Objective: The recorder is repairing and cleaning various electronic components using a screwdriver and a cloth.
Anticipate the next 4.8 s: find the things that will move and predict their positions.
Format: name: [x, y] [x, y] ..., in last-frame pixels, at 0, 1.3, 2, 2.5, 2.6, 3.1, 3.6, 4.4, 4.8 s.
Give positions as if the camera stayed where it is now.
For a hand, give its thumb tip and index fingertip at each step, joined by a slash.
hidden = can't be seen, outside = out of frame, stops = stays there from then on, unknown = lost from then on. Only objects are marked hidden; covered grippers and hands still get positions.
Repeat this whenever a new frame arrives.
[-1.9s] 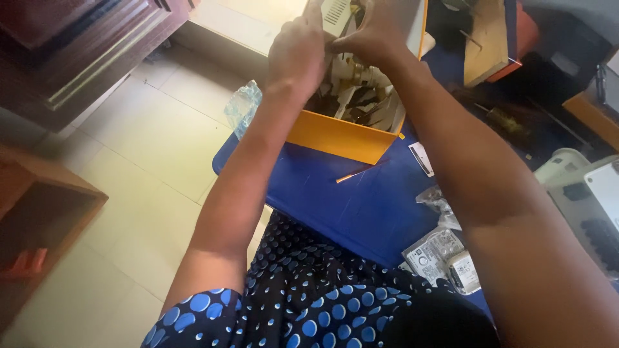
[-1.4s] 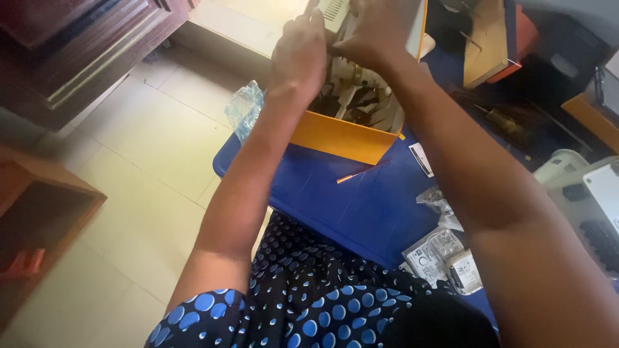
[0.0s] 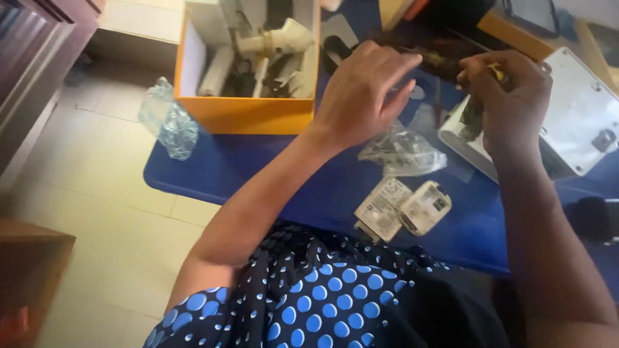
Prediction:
phone screen panel: [338, 31] [338, 31] [352, 50] [350, 49] [350, 48] [348, 50] [375, 56] [390, 106] [403, 98]
yellow patterned cloth: [486, 87] [427, 138] [421, 138] [419, 136] [419, 136] [417, 136] [424, 124] [423, 132] [436, 125]
left hand: [413, 85]/[421, 55] [367, 87]/[372, 77] [350, 84]/[360, 69] [363, 89]/[358, 75] [359, 86]/[356, 76] [347, 77]/[350, 76] [366, 57]/[365, 53] [373, 56]/[376, 47] [386, 68]/[426, 76]
right hand: [473, 66]/[469, 65] [432, 138]/[428, 136] [430, 140]/[425, 140] [424, 138]/[420, 134] [423, 139]/[417, 133] [421, 139]/[415, 134] [417, 130]/[413, 116] [394, 139]/[411, 143] [409, 126]/[410, 128]

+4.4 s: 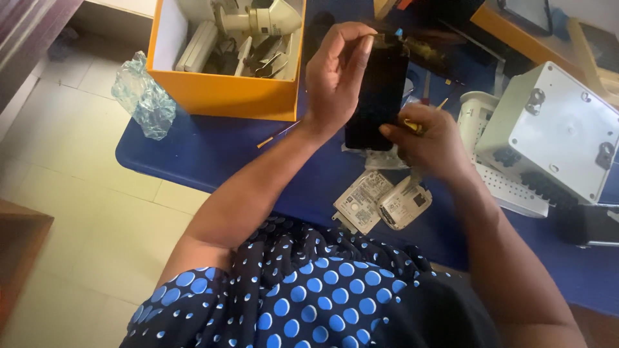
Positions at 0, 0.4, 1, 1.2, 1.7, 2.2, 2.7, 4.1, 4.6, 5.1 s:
phone screen panel: [379, 94] [390, 86] [388, 113] [385, 114] [390, 90] [398, 96] [393, 112] [393, 107] stops
yellow patterned cloth: [412, 127] [424, 120] [430, 98] [410, 105] [377, 119] [385, 115] [418, 98] [415, 98] [431, 91] [438, 92]
left hand: [366, 46]/[369, 36] [377, 58]/[417, 69] [380, 78]/[394, 65] [376, 73]/[385, 57] [355, 58]/[391, 56] [373, 70]/[421, 86] [379, 82]/[401, 74] [377, 77]/[415, 100] [377, 83]/[408, 114] [372, 79]/[406, 109]
right hand: [383, 132]/[400, 138] [399, 119]/[399, 122] [436, 99]/[460, 76] [426, 107]/[418, 101] [389, 145]/[372, 133] [394, 126]/[390, 114] [424, 104]/[422, 97] [419, 106]/[419, 104] [441, 96]/[441, 94] [450, 94]/[452, 95]

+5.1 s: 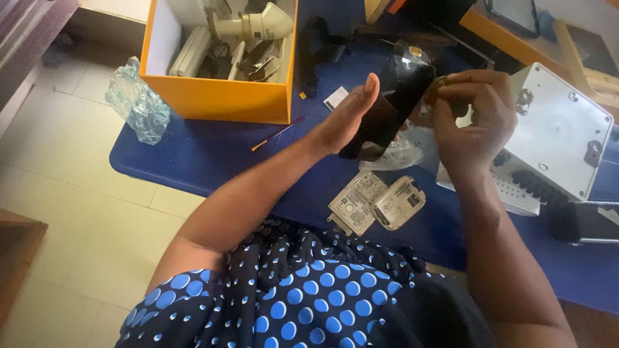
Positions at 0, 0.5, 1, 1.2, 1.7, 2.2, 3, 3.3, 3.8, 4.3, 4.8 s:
phone screen panel: [390, 108] [392, 111] [397, 115] [397, 119] [395, 121] [393, 101] [363, 80] [370, 81] [379, 94] [385, 117] [367, 113]
yellow patterned cloth: [432, 95] [437, 94] [441, 92] [436, 89] [421, 95] [377, 118] [383, 131] [408, 112] [406, 113] [421, 104] [375, 116]
left hand: [367, 82]/[401, 111] [377, 93]/[412, 112] [383, 100]/[413, 113] [389, 109]/[413, 118] [394, 114]/[413, 119] [372, 85]/[403, 118] [321, 41]/[383, 53] [353, 46]/[391, 56] [367, 65]/[385, 67] [397, 87]/[408, 56] [377, 72]/[414, 80]
right hand: [444, 97]/[446, 97] [452, 94]/[449, 93] [455, 93]/[457, 94] [441, 96]/[445, 97] [420, 108]/[421, 109] [377, 149]/[365, 142] [388, 144]/[386, 142] [421, 122]/[424, 108] [414, 112]/[425, 106] [422, 110]/[439, 102] [377, 137]/[377, 124]

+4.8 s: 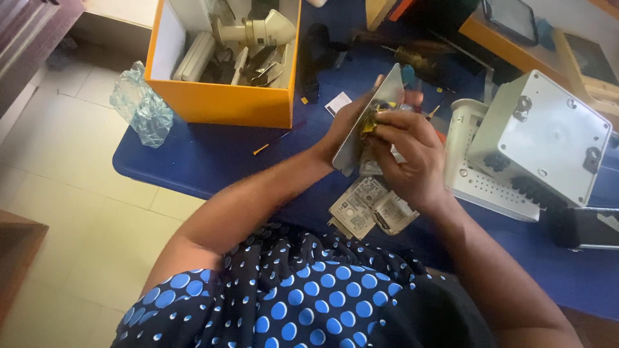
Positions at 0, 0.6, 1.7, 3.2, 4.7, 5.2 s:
phone screen panel: [366, 118] [364, 121] [360, 103] [361, 147] [399, 79] [395, 81]
yellow patterned cloth: [373, 121] [397, 103] [339, 157] [402, 122] [438, 102] [431, 104]
left hand: [375, 79]/[412, 86] [374, 94]/[408, 95] [358, 89]/[404, 57] [345, 72]/[420, 116] [389, 103]/[396, 97] [393, 104]/[397, 92]
right hand: [376, 142]/[376, 129] [397, 122]/[404, 101] [346, 178]/[340, 165] [385, 137]/[399, 108] [429, 96]/[423, 98] [420, 101]/[412, 105]

